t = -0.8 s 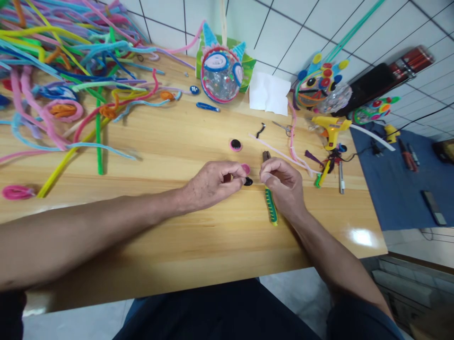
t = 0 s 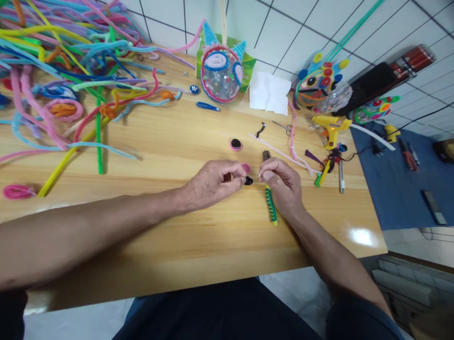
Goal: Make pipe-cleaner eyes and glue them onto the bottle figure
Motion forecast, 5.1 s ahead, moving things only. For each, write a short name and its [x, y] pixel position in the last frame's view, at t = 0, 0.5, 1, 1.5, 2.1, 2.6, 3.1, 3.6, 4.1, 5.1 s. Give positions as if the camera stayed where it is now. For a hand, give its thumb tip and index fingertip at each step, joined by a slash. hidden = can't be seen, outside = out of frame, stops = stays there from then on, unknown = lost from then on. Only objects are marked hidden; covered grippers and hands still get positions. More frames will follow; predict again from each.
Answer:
right hand: [262, 173]/[261, 179] [258, 176]/[263, 176] [256, 177]/[249, 175] [255, 176]/[253, 180] [256, 179]/[249, 180] [257, 179]/[248, 178] [259, 176]/[255, 177] [261, 177]/[257, 181] [268, 179]/[264, 183] [260, 173]/[255, 177]

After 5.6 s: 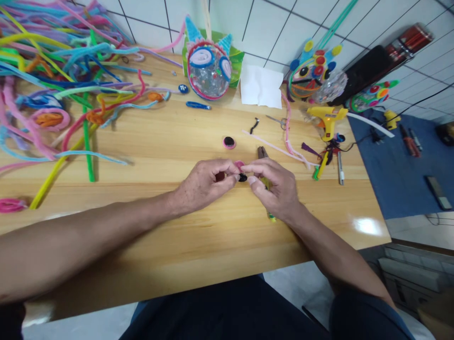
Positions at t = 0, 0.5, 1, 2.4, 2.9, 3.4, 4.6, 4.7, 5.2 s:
right hand: [249, 177]/[239, 172] [244, 178]/[239, 173] [246, 176]/[239, 175] [247, 177]/[240, 176] [247, 177]/[240, 176] [247, 177]/[241, 178] stops

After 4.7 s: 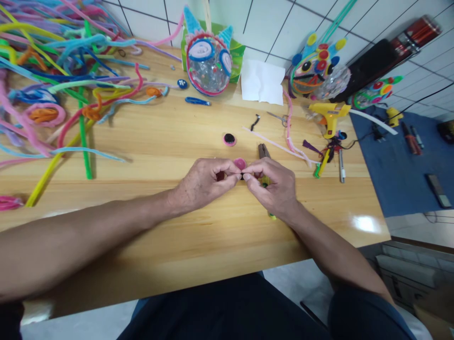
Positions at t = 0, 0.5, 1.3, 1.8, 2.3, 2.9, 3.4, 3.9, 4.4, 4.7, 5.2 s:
right hand: [247, 174]/[244, 178] [247, 174]/[244, 178] [245, 175]/[244, 173] [248, 172]/[244, 176] [249, 172]/[250, 178] [251, 175]/[246, 180] [247, 174]/[245, 173] [246, 176]/[243, 175] [247, 171]/[246, 165] [246, 171]/[245, 174] [247, 174]/[245, 179]

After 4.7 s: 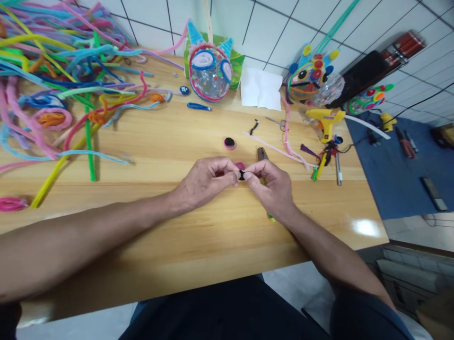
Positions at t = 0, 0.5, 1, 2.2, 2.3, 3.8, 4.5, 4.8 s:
left hand: [237, 176]/[235, 184] [236, 177]/[237, 185] [239, 172]/[236, 183] [243, 175]/[235, 179] [243, 175]/[236, 178] [241, 181]/[241, 174] [240, 183]/[240, 166] [241, 173]/[239, 171]
right hand: [246, 174]/[245, 177] [246, 177]/[244, 181] [243, 175]/[243, 175] [241, 180]/[245, 174] [240, 179]/[245, 174] [265, 158]/[264, 178] [247, 174]/[247, 169] [250, 173]/[247, 168]

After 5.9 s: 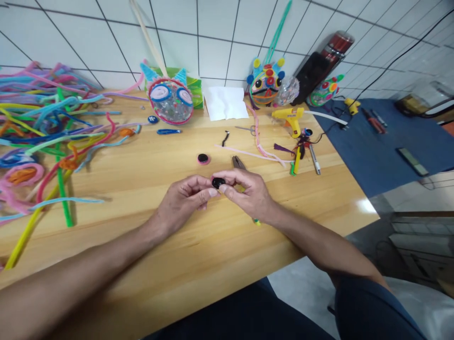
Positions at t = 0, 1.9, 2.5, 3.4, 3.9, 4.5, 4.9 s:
black pipe-cleaner coil: [219, 182] [219, 205] stops
yellow hot glue gun: [291, 115] [311, 89] [258, 156] stops
left hand: [219, 193]/[214, 191] [216, 198]/[219, 202] stops
right hand: [220, 187]/[211, 179] [287, 117]/[299, 102] [250, 166]/[260, 166] [251, 167]/[257, 166] stops

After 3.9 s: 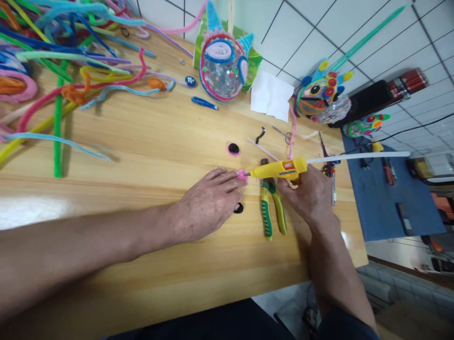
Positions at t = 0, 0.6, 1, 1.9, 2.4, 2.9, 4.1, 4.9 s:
yellow hot glue gun: [284, 169] [283, 169] [283, 169] [283, 170] [284, 171] [284, 171] [290, 168] [334, 134]
right hand: [282, 178]/[288, 179] [283, 178]/[287, 180] [283, 179]/[289, 180] [285, 179]/[289, 181] [286, 179]/[291, 182] [286, 179]/[291, 184] [285, 176]/[294, 182] [323, 141]/[326, 142]

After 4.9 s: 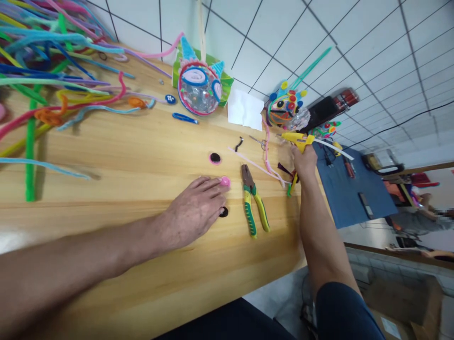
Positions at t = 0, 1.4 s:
black pipe-cleaner coil: [223, 212] [233, 187]
yellow hot glue gun: [299, 140] [292, 148]
left hand: [221, 206]/[222, 206] [225, 187]/[226, 187]
right hand: [292, 146]/[295, 147] [233, 195]/[233, 185]

